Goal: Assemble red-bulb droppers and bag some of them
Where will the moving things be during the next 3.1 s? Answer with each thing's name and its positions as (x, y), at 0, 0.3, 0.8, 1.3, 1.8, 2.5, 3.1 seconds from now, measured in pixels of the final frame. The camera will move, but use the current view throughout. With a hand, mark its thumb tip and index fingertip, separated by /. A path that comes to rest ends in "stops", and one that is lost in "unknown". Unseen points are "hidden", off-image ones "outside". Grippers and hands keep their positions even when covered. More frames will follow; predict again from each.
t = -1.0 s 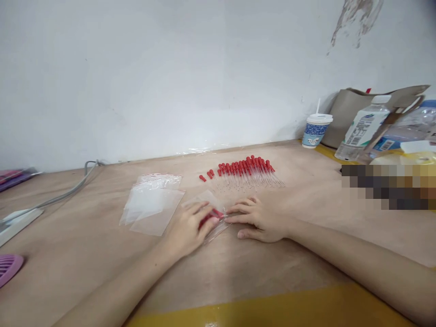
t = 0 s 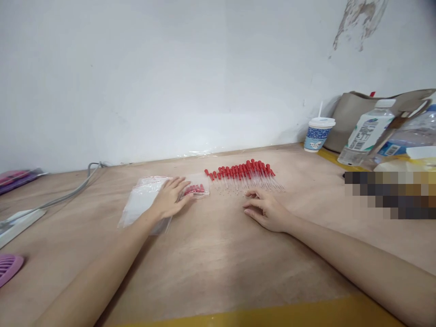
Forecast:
empty clear zip bag: (157, 218) (155, 213) (139, 210) (207, 233) (204, 225) (215, 217) (215, 218)
red-bulb dropper: (216, 183) (216, 183) (216, 183) (216, 183) (215, 181) (250, 192) (249, 195)
left hand: (190, 193)/(190, 184) (160, 205)/(150, 197) (149, 199)/(154, 193) (215, 237)/(222, 219) (209, 224)/(214, 221) (215, 227)/(222, 212) (215, 227)/(221, 207)
right hand: (248, 211)/(244, 210) (246, 209)/(243, 209) (247, 205)/(244, 206) (215, 182)/(215, 184) (211, 178)/(217, 180) (249, 187)/(259, 179) (253, 189)/(257, 189)

